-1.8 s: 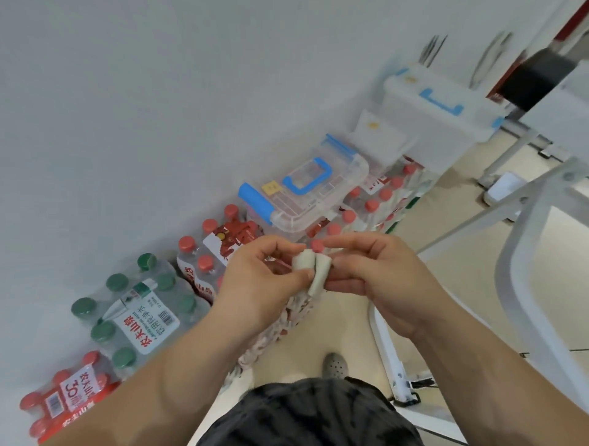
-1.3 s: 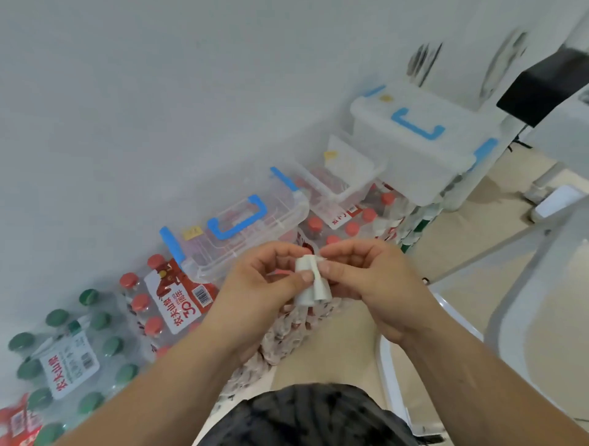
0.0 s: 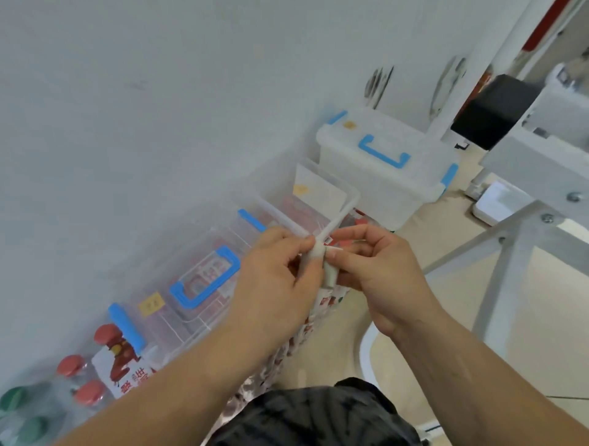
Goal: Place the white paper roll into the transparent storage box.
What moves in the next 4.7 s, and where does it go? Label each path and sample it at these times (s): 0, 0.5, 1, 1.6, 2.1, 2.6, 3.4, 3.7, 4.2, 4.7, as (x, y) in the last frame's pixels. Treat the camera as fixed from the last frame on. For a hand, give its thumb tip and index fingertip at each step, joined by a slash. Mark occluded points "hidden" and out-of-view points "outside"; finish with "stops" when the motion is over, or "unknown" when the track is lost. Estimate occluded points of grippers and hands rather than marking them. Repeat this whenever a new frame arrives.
white paper roll: (325, 266) (315, 234) (345, 197) (352, 216) (338, 237) (342, 232) (310, 196) (308, 201) stops
left hand: (320, 254)/(322, 249) (323, 247)/(315, 216) (360, 211)/(352, 182) (320, 249)/(315, 223) (319, 236)/(312, 228) (324, 229)/(316, 224) (308, 212)/(326, 217) (321, 239)/(321, 217) (315, 233)/(317, 220) (305, 242)/(310, 224)
right hand: (325, 253)/(333, 238) (316, 237)/(324, 211) (347, 195)/(351, 177) (350, 224)/(350, 203) (335, 243)/(333, 211) (338, 232)/(347, 219) (337, 223)/(337, 216) (324, 231)/(333, 233) (320, 233)/(332, 224) (319, 229)/(322, 225)

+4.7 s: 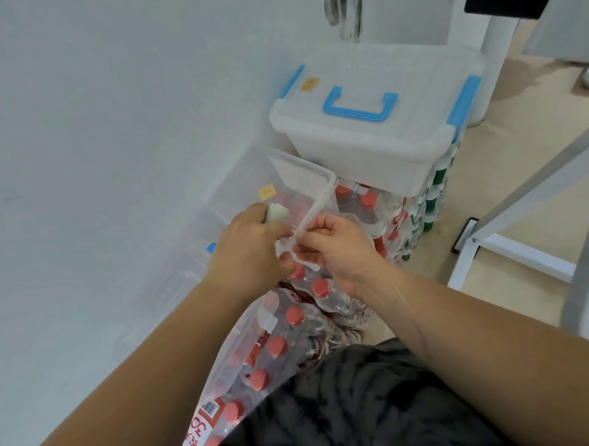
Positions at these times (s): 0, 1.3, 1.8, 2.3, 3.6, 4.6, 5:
white paper roll: (277, 214) (264, 220) (251, 197) (160, 156) (69, 312) (210, 221) (237, 196)
transparent lid with yellow sticker: (268, 196) (265, 195) (264, 188) (213, 140) (221, 274) (221, 313) (221, 313)
left hand: (284, 262)/(285, 238) (269, 251)/(270, 240) (263, 215)/(256, 218) (192, 173)/(193, 175) (103, 318)/(108, 331) (236, 243)/(236, 250) (260, 220)/(259, 222)
right hand: (297, 240)/(301, 233) (298, 243)/(299, 238) (299, 241)/(300, 239) (298, 242)/(298, 240) (252, 223)/(242, 228) (215, 223)/(215, 205) (238, 198)/(239, 194)

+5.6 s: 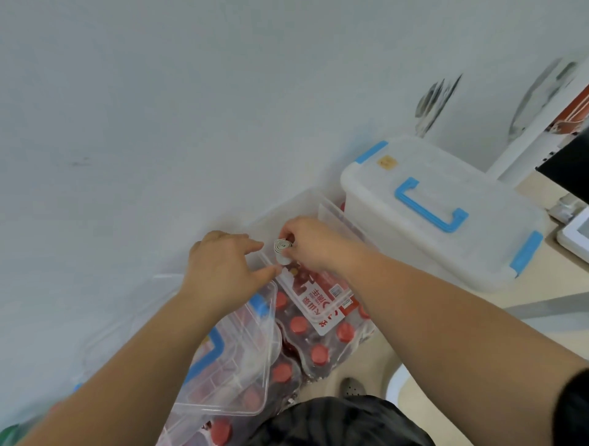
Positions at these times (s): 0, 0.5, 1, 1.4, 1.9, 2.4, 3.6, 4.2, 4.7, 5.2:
white paper roll: (283, 250) (270, 251) (273, 255) (273, 254) (272, 255) (269, 253) (279, 250) stops
transparent lid with yellow sticker: (214, 348) (214, 348) (214, 348) (214, 348) (214, 348) (214, 348) (214, 348) (210, 328) (217, 325) (297, 246)
left hand: (281, 262)/(262, 241) (261, 249)/(261, 242) (258, 248)/(260, 241) (259, 249)/(261, 241) (253, 246)/(259, 241) (252, 246)/(257, 241) (247, 248)/(251, 232) (166, 291)/(158, 272) (170, 327)/(146, 284) (204, 255)/(180, 202)
right hand: (285, 249)/(282, 240) (271, 253)/(271, 243) (283, 258)/(279, 251) (276, 263)/(279, 243) (272, 259)/(270, 253) (279, 260)/(276, 250) (286, 258)/(286, 239) (255, 286)/(276, 293) (263, 313)/(272, 323) (375, 254)/(374, 251)

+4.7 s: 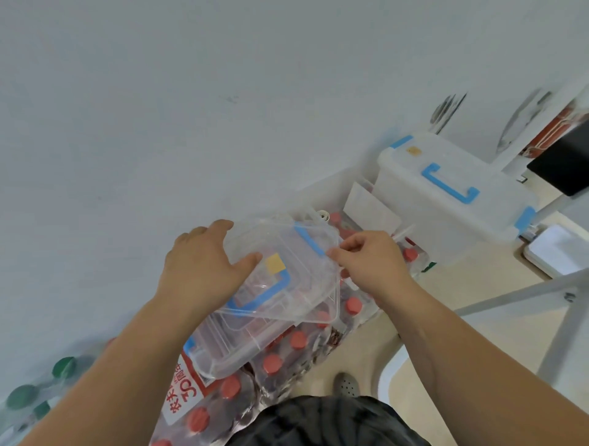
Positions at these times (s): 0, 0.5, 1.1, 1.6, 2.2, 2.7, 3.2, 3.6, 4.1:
transparent lid with yellow sticker: (274, 269) (371, 191) (365, 207) (363, 213) (359, 211) (359, 213) stops
left hand: (258, 251)/(229, 221) (314, 180)/(290, 143) (334, 197)/(325, 190) (319, 214)/(320, 195) (348, 209)/(320, 192) (362, 242)/(340, 181) (364, 241)/(331, 184) (359, 247)/(372, 185) (359, 250)/(378, 192)
right hand: (328, 249)/(336, 257) (438, 189)/(440, 184) (398, 228)/(396, 225) (412, 227)/(418, 227) (407, 224)/(418, 217) (411, 229)/(415, 210) stops

